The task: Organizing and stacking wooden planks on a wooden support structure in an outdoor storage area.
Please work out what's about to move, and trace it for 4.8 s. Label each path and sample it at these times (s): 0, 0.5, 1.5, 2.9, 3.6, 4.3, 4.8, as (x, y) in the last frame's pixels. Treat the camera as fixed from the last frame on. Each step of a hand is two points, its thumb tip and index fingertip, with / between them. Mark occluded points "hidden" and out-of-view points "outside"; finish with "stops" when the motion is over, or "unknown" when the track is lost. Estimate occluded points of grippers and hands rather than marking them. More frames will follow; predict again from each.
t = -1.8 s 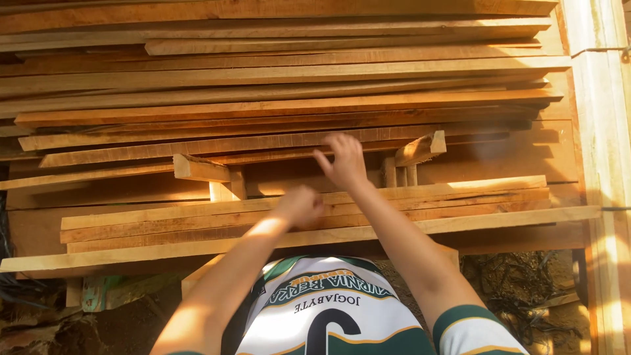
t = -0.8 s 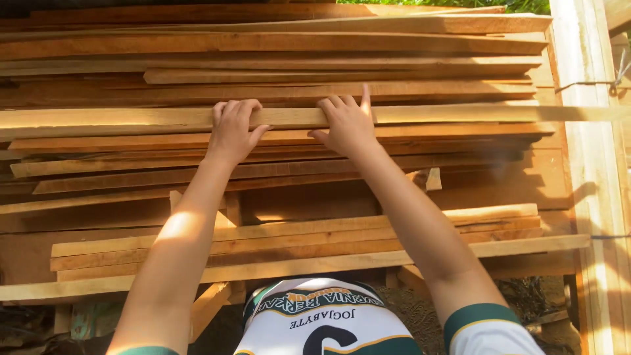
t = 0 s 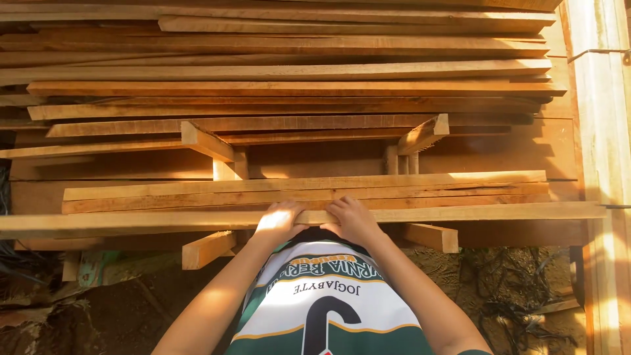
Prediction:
left hand: (306, 228)/(305, 209) (283, 225)/(287, 207) (285, 233)/(289, 216) (289, 230)/(287, 212) (292, 232)/(292, 215) (298, 230)/(296, 215) (294, 230)/(299, 214)
right hand: (324, 228)/(325, 210) (334, 221)/(331, 205) (337, 228)/(334, 215) (336, 225)/(334, 211) (331, 229)/(331, 214) (328, 227)/(331, 220) (318, 204)/(323, 193)

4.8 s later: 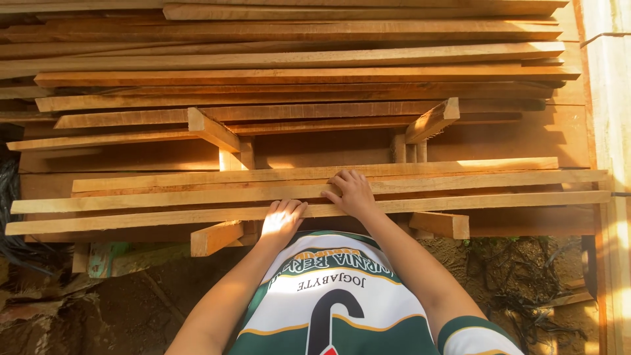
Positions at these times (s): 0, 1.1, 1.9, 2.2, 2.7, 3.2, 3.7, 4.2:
long pale wooden plank: (294, 59) (294, 59) (294, 59) (294, 59) (298, 69) (308, 51) (323, 113) (300, 174)
left hand: (300, 221)/(305, 205) (300, 225)/(300, 194) (310, 218)/(312, 189) (313, 212)/(312, 187) (277, 68)/(270, 55) (274, 46)/(269, 31) (294, 121)/(284, 98) (303, 182)/(295, 170)
right hand: (324, 194)/(329, 184) (328, 225)/(329, 193) (313, 181)/(335, 168) (315, 176)/(335, 167) (332, 74)/(341, 55) (329, 53)/(341, 23) (364, 120)/(368, 101) (344, 184)/(344, 167)

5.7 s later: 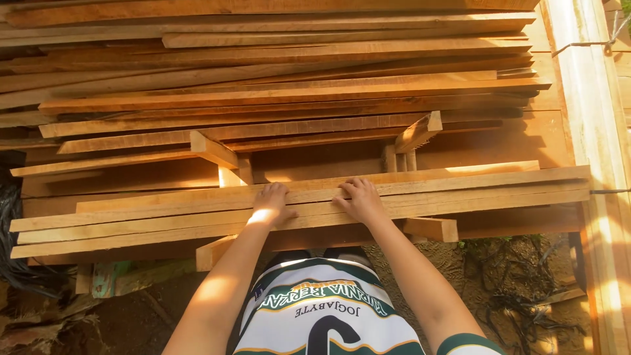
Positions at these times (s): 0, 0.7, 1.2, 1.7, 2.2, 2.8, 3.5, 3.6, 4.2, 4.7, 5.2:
long pale wooden plank: (304, 196) (306, 198) (297, 197) (294, 199) (303, 223) (307, 228) (302, 229) (305, 226) (299, 227) stops
left hand: (299, 214)/(287, 194) (295, 219)/(283, 196) (292, 216)/(284, 193) (289, 217)/(281, 196) (290, 236)/(285, 223) (297, 240)/(296, 222) (302, 236)/(302, 222) (303, 235)/(304, 220) (305, 210)/(299, 211) (272, 82)/(258, 78) (267, 8)/outside
right hand: (336, 200)/(340, 188) (331, 203)/(336, 191) (331, 206)/(331, 190) (324, 206)/(326, 192) (335, 233)/(333, 219) (330, 235)/(328, 218) (299, 189)/(310, 184) (299, 191)/(311, 184) (293, 175)/(301, 168) (307, 82)/(320, 73) outside

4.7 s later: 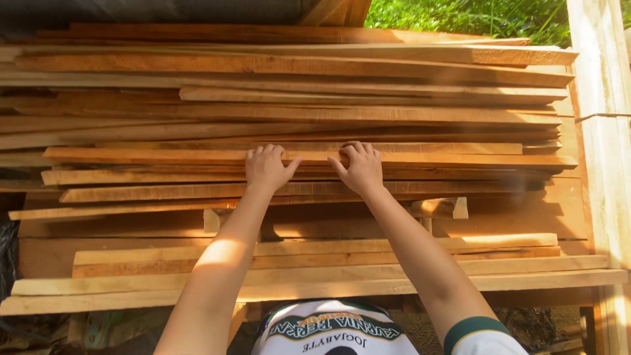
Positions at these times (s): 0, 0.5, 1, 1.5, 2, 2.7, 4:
long pale wooden plank: hidden hidden (306, 67) (309, 91) (322, 150) (318, 271) (300, 268)
orange-brown wooden plank: (296, 65) (297, 73) (291, 112) stops
left hand: (296, 156)/(280, 148) (295, 84)/(271, 55) (286, 91)/(267, 58) (269, 100)/(263, 81) (270, 168)/(248, 152) (308, 285)/(294, 271) (303, 282)/(293, 260)
right hand: (330, 157)/(343, 146) (349, 68)/(367, 58) (343, 84)/(359, 64) (356, 102)/(359, 80) (370, 162)/(376, 135) (344, 277)/(349, 256) (337, 278)/(341, 264)

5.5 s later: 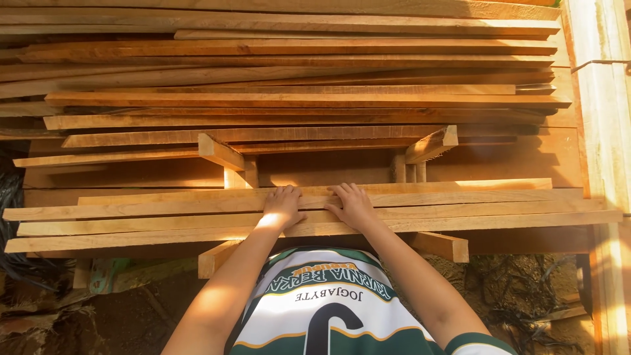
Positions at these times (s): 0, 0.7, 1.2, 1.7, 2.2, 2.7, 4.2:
long pale wooden plank: (294, 22) (294, 22) (294, 22) (294, 22) (294, 22) (294, 22) (308, 24)
left hand: (305, 214)/(299, 197) (303, 214)/(298, 198) (300, 216)/(295, 204) (305, 215)/(298, 197) (315, 210)/(308, 197) (309, 200)/(305, 201) (274, 29)/(266, 10)
right hand: (328, 208)/(332, 197) (322, 210)/(326, 197) (324, 215)/(327, 202) (318, 206)/(320, 196) (313, 187)/(326, 185) (307, 190)/(332, 186) (331, 30)/(347, 9)

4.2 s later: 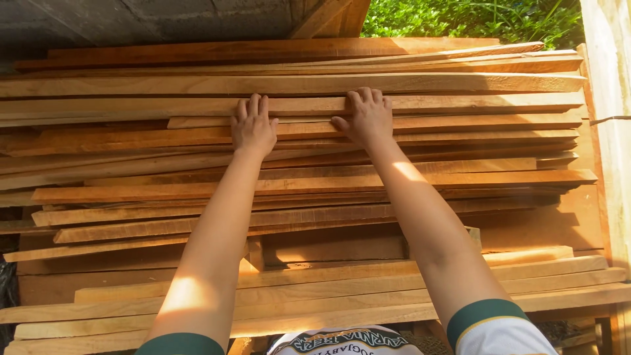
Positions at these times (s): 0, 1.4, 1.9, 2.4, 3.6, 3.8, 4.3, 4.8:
long pale wooden plank: (308, 106) (331, 271) (322, 272) (315, 274) (309, 274) (306, 275) (312, 277) (312, 274)
left hand: (273, 118)/(263, 98) (317, 294)/(302, 265) (311, 287)/(302, 270) (308, 285)/(300, 267) (308, 295)/(292, 266) (305, 294)/(290, 270) (301, 295)/(293, 270) (303, 287)/(291, 264)
right hand: (333, 120)/(350, 96) (351, 288)/(360, 259) (336, 286)/(343, 263) (333, 282)/(340, 262) (329, 281)/(335, 265) (329, 281)/(334, 265) (328, 284)/(332, 268) (324, 287)/(327, 268)

